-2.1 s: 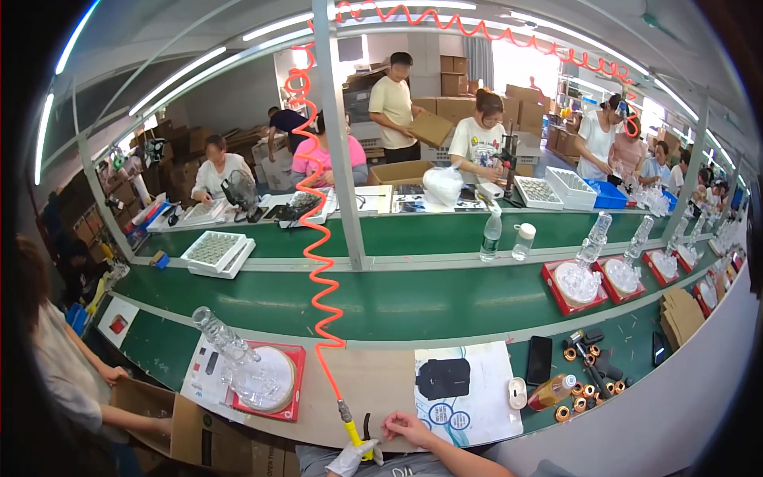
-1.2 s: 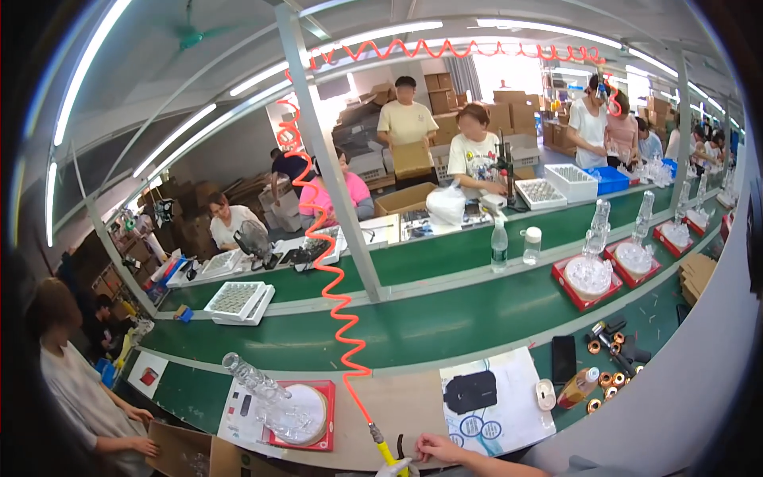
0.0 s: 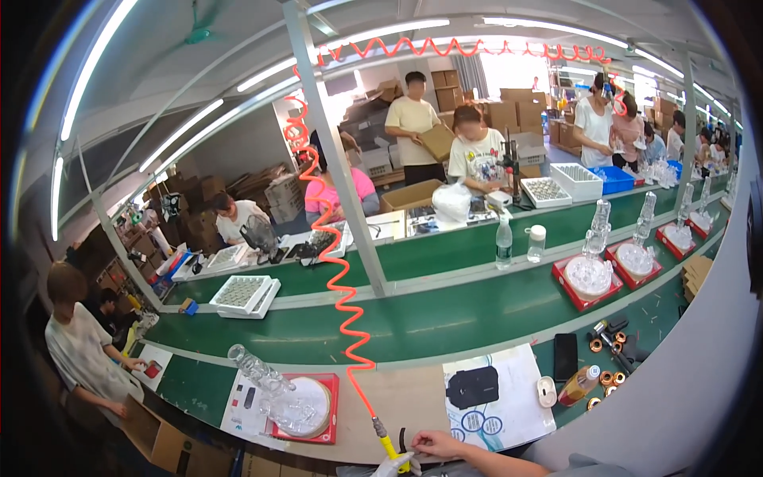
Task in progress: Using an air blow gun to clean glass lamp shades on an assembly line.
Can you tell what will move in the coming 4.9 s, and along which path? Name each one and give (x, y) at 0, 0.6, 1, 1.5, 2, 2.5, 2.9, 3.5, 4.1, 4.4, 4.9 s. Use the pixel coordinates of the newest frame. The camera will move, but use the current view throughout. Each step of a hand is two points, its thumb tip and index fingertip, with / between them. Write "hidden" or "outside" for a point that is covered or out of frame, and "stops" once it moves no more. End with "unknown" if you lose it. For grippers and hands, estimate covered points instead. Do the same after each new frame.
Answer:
left hand: (410, 450)/(417, 461) (408, 450)/(414, 462) (408, 451)/(415, 463) (408, 450)/(414, 462) (409, 458)/(415, 469) (407, 453)/(399, 467) (407, 456)/(402, 469) (410, 463)/(405, 474) (414, 465)/(417, 461) (414, 466)/(416, 467) (416, 469)/(416, 472)
right hand: (416, 447)/(413, 445) (414, 451)/(413, 447) (414, 452)/(413, 448) (414, 450)/(413, 446) (416, 453)/(412, 452) (414, 447)/(411, 443) (411, 445)/(408, 444) (409, 455)/(408, 455) stops

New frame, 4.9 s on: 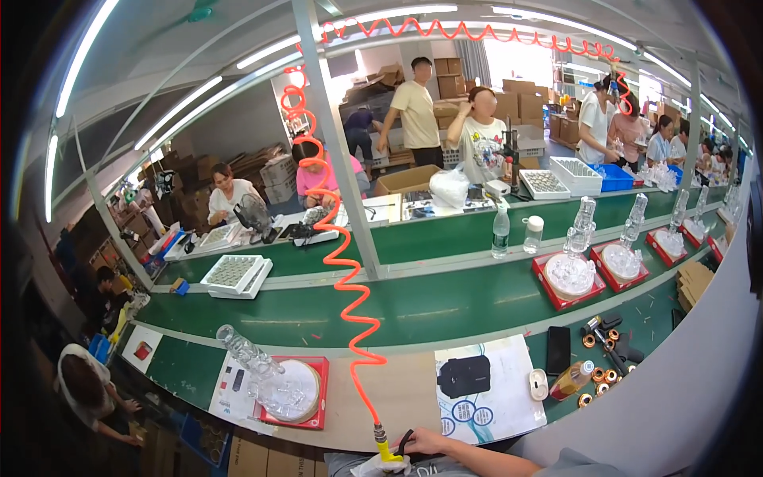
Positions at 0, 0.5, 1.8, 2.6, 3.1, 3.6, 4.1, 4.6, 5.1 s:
yellow air blow gun: (385, 451) (384, 447) (383, 443) (382, 442) (386, 440) (390, 444) (395, 447) (401, 451) (404, 448)
left hand: (406, 459)/(405, 462) (402, 456)/(399, 462) (404, 447)/(399, 459) (404, 447)/(402, 457) (406, 446)/(402, 456) (413, 450)/(412, 451) (417, 452)/(418, 449) stops
right hand: (400, 449)/(392, 446) (399, 444)/(394, 441) (399, 443)/(397, 439) (398, 440)/(396, 435) (401, 441)/(398, 438) (404, 439)/(402, 438) (408, 440)/(405, 440) (411, 440)/(410, 443) (413, 435)/(406, 435)

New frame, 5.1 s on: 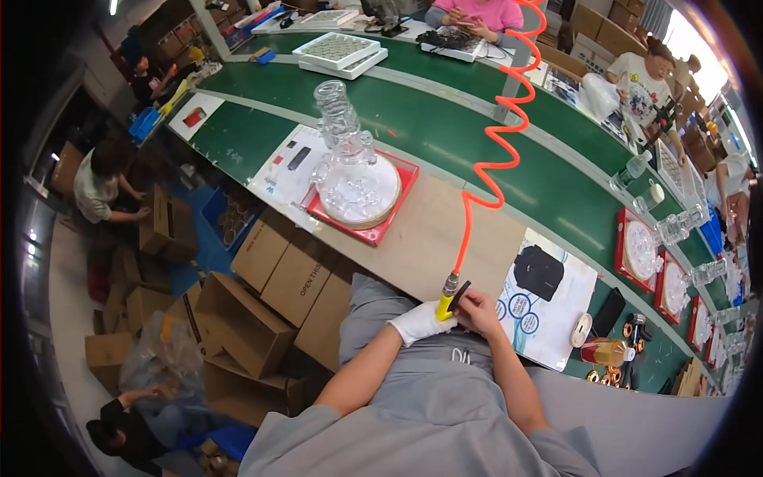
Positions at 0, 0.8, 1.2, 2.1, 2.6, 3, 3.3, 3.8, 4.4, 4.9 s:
yellow air blow gun: (444, 308) (495, 303) (496, 305) (493, 303) (488, 304) (488, 300) (480, 301) (472, 288) (446, 287) (441, 291)
glass lamp on red square base: (354, 173) (354, 173) (352, 176) (356, 174) (354, 175) (322, 156) (304, 155) stops
left hand: (457, 322)/(456, 312) (382, 252)/(374, 242) (371, 242)/(368, 239) (376, 245)/(369, 250) (411, 219)/(411, 219) (374, 180)/(367, 160) (408, 227)/(410, 222) (487, 282)/(482, 279) (462, 265)/(467, 269) (457, 268)/(464, 270)
right hand: (460, 299)/(452, 294) (484, 292)/(484, 277) (486, 293)/(482, 277) (483, 292)/(478, 279) (480, 292)/(474, 279) (479, 292)/(475, 278) (470, 293)/(465, 281) (456, 319)/(458, 291) outside (550, 450)/(548, 444)

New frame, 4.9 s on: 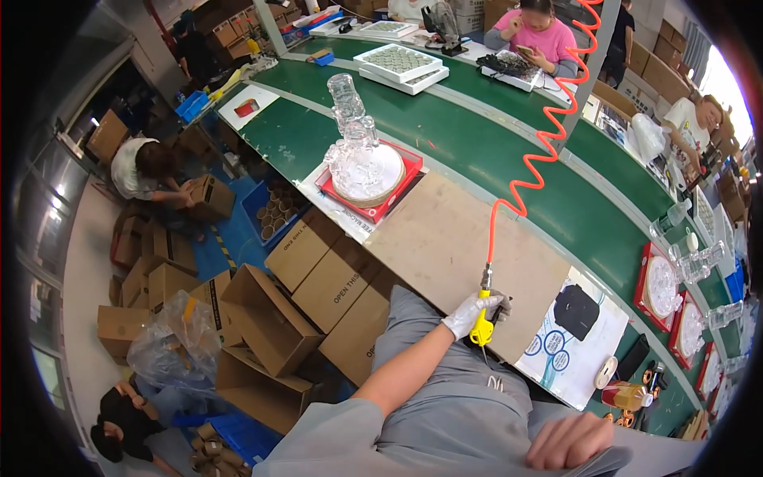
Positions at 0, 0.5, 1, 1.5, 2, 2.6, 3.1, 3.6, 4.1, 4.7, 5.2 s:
yellow air blow gun: (483, 318) (473, 313) (480, 314) (481, 315) (474, 311) (477, 314) (467, 306) (480, 305) (476, 304) (436, 288) (436, 291)
glass lamp on red square base: (668, 284) (668, 284) (668, 284) (668, 284) (668, 284) (668, 284) (668, 284) (663, 273) (670, 255) (549, 284) (529, 290)
left hand: (502, 298)/(507, 301) (494, 294)/(501, 299) (496, 293)/(500, 296) (500, 296)/(505, 298) (492, 292)/(496, 295) (491, 293)/(494, 294) (481, 287)/(475, 273) (490, 286)/(486, 275) (488, 286)/(483, 274) (447, 265)/(443, 256) (448, 269)/(444, 260)
right hand: (588, 474)/(581, 471) outside outside outside outside (586, 464)/(565, 452) (635, 423)/(632, 420) (710, 232)/(726, 250) (697, 216)/(725, 227) (580, 240)/(635, 228) (541, 358)/(552, 355)

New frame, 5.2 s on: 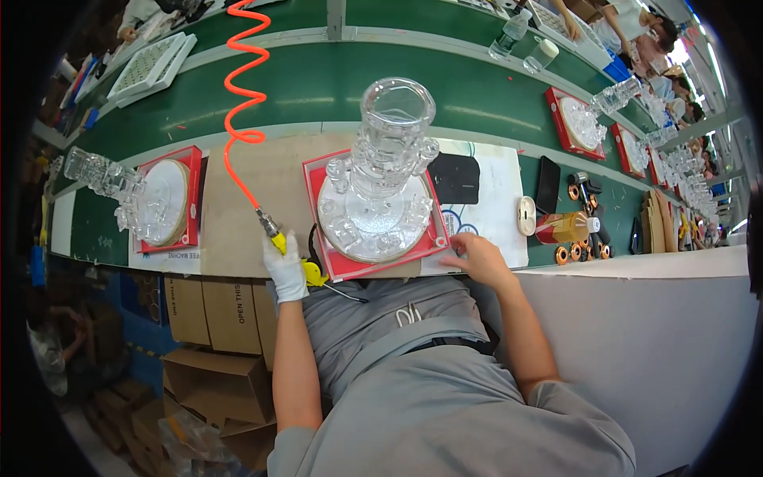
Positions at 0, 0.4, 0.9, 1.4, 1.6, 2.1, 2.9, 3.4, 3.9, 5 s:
right hand: (446, 250)/(456, 238) (454, 236)/(453, 234) (445, 235)/(452, 239) (448, 230)/(454, 233) (448, 229)/(449, 229) (441, 240)/(441, 238) (447, 241)/(448, 241) (445, 243)/(445, 240) (450, 242)/(451, 240) (443, 246)/(442, 242)

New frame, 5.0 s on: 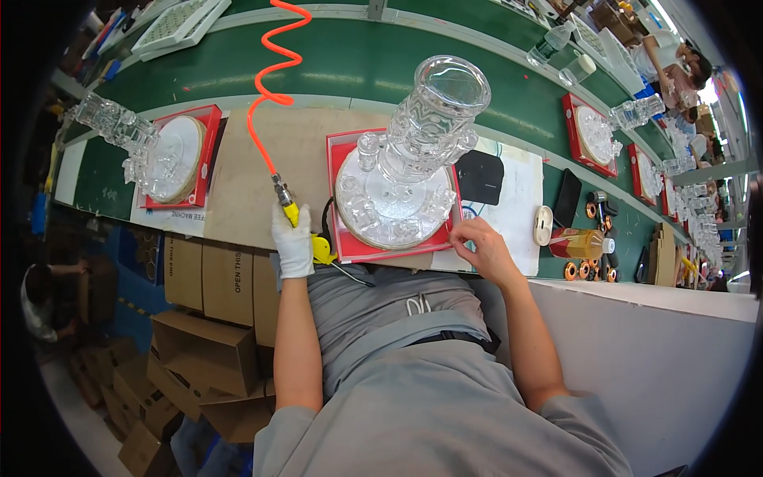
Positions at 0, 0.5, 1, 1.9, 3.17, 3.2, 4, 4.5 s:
yellow air blow gun: (306, 235) (306, 234) (302, 235) (302, 232) (302, 236) (301, 235) (373, 302) (498, 176)
left hand: (305, 206)/(292, 195) (304, 207)/(292, 196) (302, 208)/(291, 195) (304, 207)/(292, 192) (303, 210)/(295, 197) (303, 209)/(295, 196) (382, 293)/(364, 249) (486, 156)/(503, 99)
right hand: (457, 242)/(457, 237) (461, 239)/(462, 240) (466, 243)/(469, 239) (455, 236)/(454, 232) (485, 294)/(493, 291) (483, 293)/(491, 288) (434, 315)/(441, 211) (481, 169)/(483, 159)

